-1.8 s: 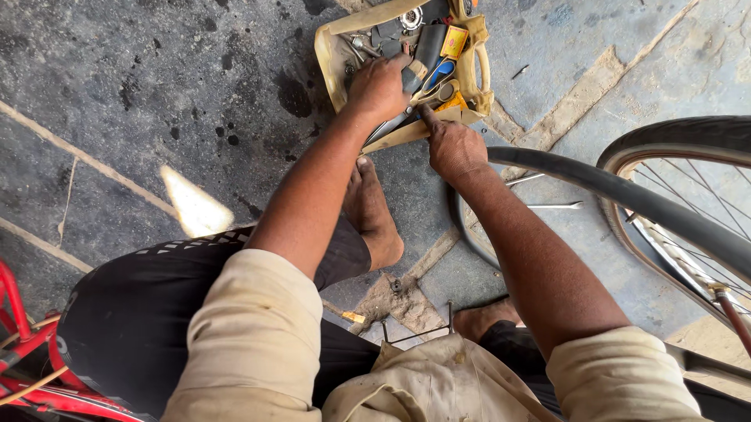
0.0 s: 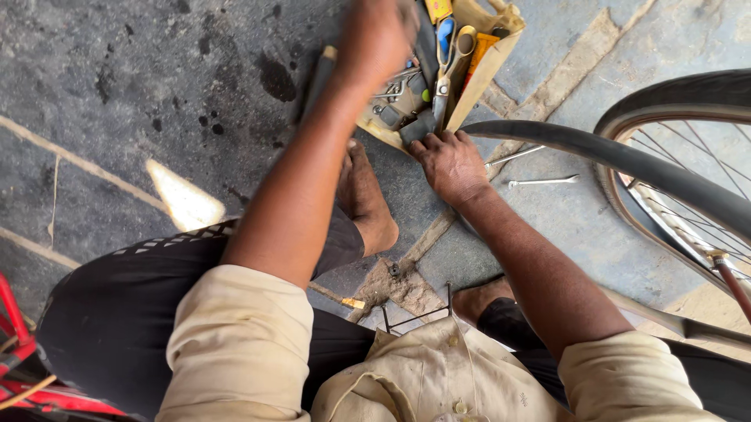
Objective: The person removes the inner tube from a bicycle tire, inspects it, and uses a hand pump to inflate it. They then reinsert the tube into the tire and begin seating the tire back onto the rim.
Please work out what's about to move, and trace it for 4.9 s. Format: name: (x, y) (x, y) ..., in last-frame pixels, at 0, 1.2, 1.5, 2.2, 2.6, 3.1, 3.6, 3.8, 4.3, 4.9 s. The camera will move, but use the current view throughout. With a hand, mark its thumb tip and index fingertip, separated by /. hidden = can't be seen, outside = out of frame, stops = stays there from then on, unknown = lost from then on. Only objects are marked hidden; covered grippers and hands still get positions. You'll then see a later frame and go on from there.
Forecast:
tan plastic tool box: (434, 70) (426, 68) (425, 72) (427, 75) (426, 72) (422, 69) (424, 70) (425, 73) (426, 72) outside
grey rubber roll: (374, 15) (374, 15) (374, 15) (374, 15) (405, 59) (400, 69) (379, 47) (370, 37) (344, 9) (344, 9)
left hand: (415, 29)/(417, 18) (389, 111)/(385, 113) (407, 95)/(411, 63) (422, 11)/(423, 11) (413, 101)/(390, 86) (424, 108)/(423, 87) (405, 84)/(408, 44) (406, 75)/(402, 77) (413, 42)/(411, 34) (404, 12)/(404, 6)
right hand: (426, 158)/(415, 144) (423, 159)/(416, 144) (422, 158)/(416, 145) (422, 162)/(417, 148) (421, 160)/(416, 142) (422, 162)/(416, 143) (423, 160)/(417, 146) (423, 160)/(417, 144) (421, 159)/(415, 146) (407, 86)/(393, 61)

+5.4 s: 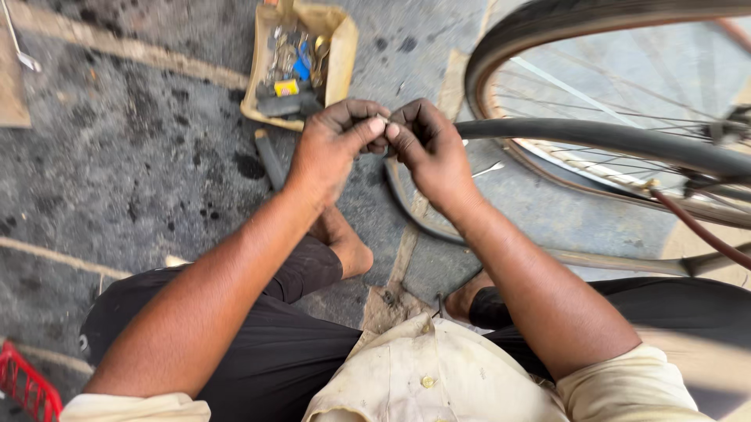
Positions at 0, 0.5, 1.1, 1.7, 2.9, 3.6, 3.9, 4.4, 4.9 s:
small metal valve pin: (386, 121) (450, 161) (542, 218) (490, 219) (450, 225) (445, 230) (444, 227) (442, 222) (440, 217)
left hand: (377, 123)/(382, 115) (441, 114)/(442, 117) (526, 208)/(532, 203) (414, 140)/(409, 137) (315, 85)/(311, 87) (284, 69)/(284, 71) (273, 63)/(272, 74) (276, 64)/(273, 65) (287, 38)/(292, 34)
right hand: (389, 130)/(396, 130) (512, 211)/(523, 222) (554, 228)/(569, 221) (493, 227)/(504, 234) (453, 229)/(458, 224) (449, 235)/(450, 228) (447, 237)/(449, 233) (445, 236)/(448, 232) (444, 218)/(447, 218)

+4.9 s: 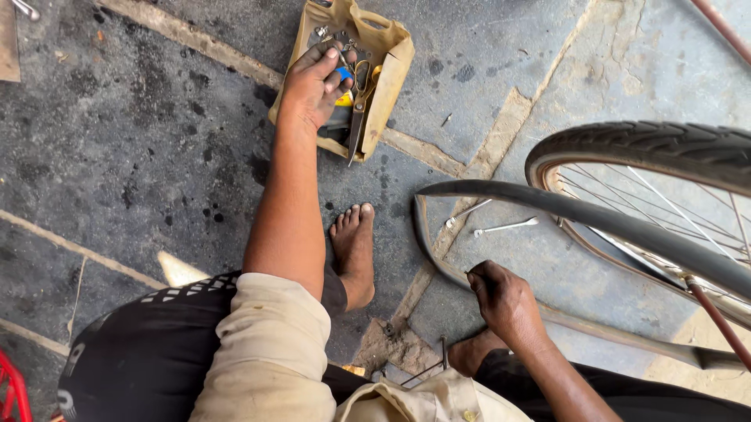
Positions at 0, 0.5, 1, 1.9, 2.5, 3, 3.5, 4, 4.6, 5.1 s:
small metal valve pin: (467, 274) (463, 264) (513, 286) (712, 373) (741, 403) outside (651, 348) (599, 306) (643, 339) (631, 335)
left hand: (335, 46)/(342, 41) (345, 58)/(348, 52) (298, 12)/(300, 10) (697, 366)/(701, 357) (734, 408)/(749, 372) outside (523, 193)/(502, 142) (558, 263)/(542, 243) (644, 322)/(627, 309) (674, 343)/(627, 327)
right hand: (471, 278)/(475, 277) (465, 268)/(469, 265) (381, 126)/(388, 119) (707, 384)/(714, 367) (735, 410)/(743, 403) (723, 418)/(735, 405) (710, 350)/(684, 345) (613, 312)/(605, 308) (671, 347)/(659, 338) (644, 346)/(636, 338)

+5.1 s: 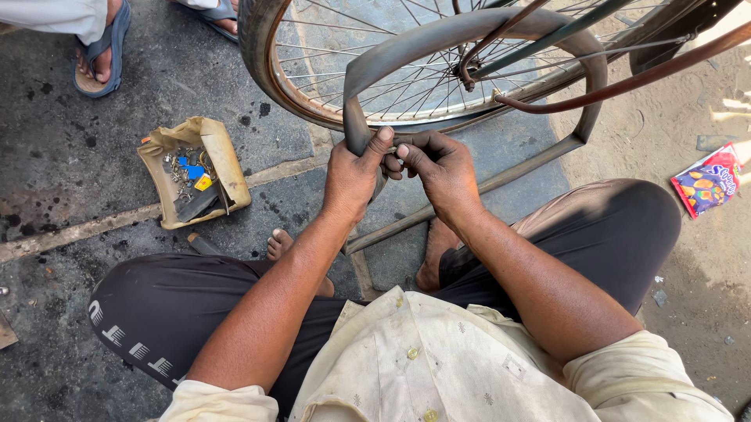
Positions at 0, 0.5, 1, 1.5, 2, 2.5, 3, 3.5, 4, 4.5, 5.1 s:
black rubber inner tube: (420, 40) (420, 40) (420, 40) (420, 40) (420, 40) (420, 40) (410, 87) (444, 95) (424, 81) (417, 70) (428, 61)
red air hose with brass nozzle: (610, 91) (610, 91) (610, 91) (610, 91) (610, 91) (610, 91) (591, 108) (580, 117) (630, 157) (578, 212) (624, 192)
left hand: (389, 131)/(392, 149) (367, 119)/(376, 138) (376, 125)/(380, 141) (391, 132)/(386, 153) (392, 132)/(388, 148) (407, 130)/(410, 142) (423, 135)/(404, 123) (394, 189)/(391, 162) (365, 187)/(357, 170) (384, 162)/(371, 142) (421, 133)/(424, 128)
right hand: (401, 149)/(402, 149) (424, 138)/(418, 127) (410, 148)/(404, 133) (402, 145)/(407, 162) (388, 155)/(393, 127) (411, 147)/(417, 141) (414, 127)/(409, 143) (492, 119)/(499, 115) (464, 188)/(466, 174) (410, 159)/(418, 145) (472, 106)/(450, 131)

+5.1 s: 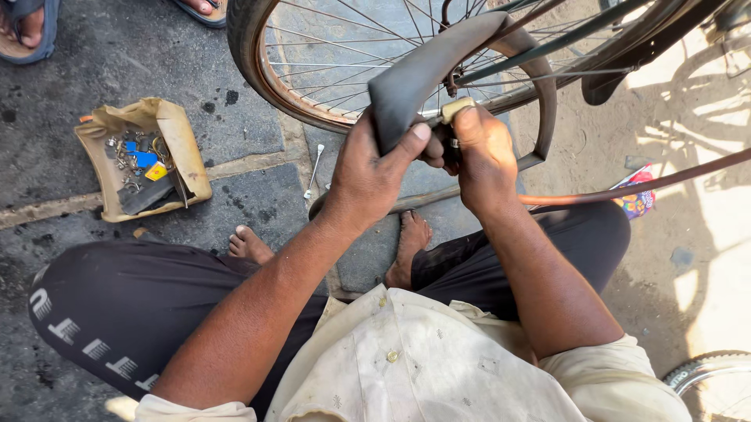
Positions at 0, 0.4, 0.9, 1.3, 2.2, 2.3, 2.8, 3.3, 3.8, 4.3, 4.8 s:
black rubber inner tube: (432, 59) (441, 59) (432, 55) (448, 49) (446, 32) (444, 34) (441, 29) (432, 14) outside outside outside
red air hose with brass nozzle: (598, 196) (614, 190) (606, 192) (550, 203) (426, 110) (424, 111) (531, 204) (565, 194) (616, 178) (610, 204) (650, 152)
left hand: (422, 129)/(421, 125) (443, 124)/(431, 117) (431, 121)/(419, 112) (426, 126)/(409, 117) (410, 124)/(400, 114) (410, 123)/(400, 114) (403, 121)/(390, 106) (384, 128)/(375, 115) (370, 130)/(361, 127) (286, 65)/(253, 23) (293, 27)/outside
right hand: (472, 107)/(443, 131) (496, 104)/(454, 125) (479, 104)/(443, 120) (449, 123)/(426, 131) (430, 112)/(410, 129) (430, 112)/(410, 129) (420, 112)/(401, 134) (399, 118)/(381, 140) (388, 122)/(364, 133) (390, 190)/(395, 189) (508, 64)/(544, 39)

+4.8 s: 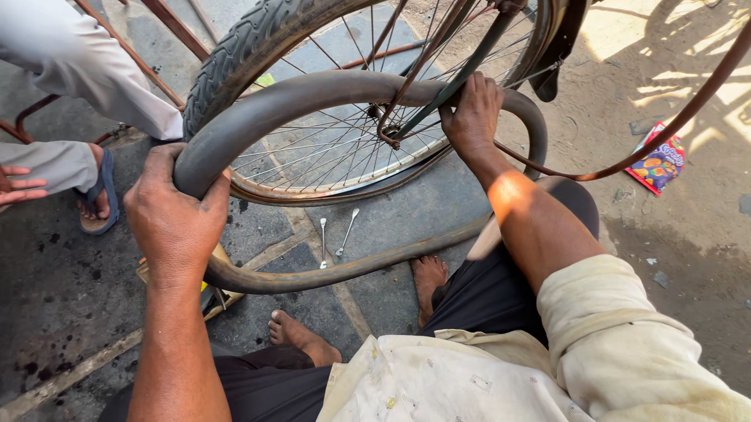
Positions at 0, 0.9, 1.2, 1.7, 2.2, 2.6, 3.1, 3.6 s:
black rubber inner tube: (317, 90) (276, 6) (317, 53) (232, 101) (133, 151) (179, 126) (146, 104) (255, 111)
red air hose with brass nozzle: (628, 161) (628, 161) (628, 161) (628, 161) (628, 161) (589, 150) (631, 248) (484, 125)
left hand: (226, 168)/(192, 156) (153, 46)/outside (208, 122)/(161, 86) (228, 243)/(201, 233) (166, 238)/(124, 221) (191, 236)/(163, 226) (146, 225)/(110, 218) (177, 222)/(136, 211)
right hand: (440, 104)/(458, 75) (521, 30)/(532, 4) (494, 58)/(510, 42) (488, 89)/(516, 39) (495, 104)/(504, 90) (491, 177)/(497, 175) (661, 253)/(645, 250) (503, 150)/(499, 150)

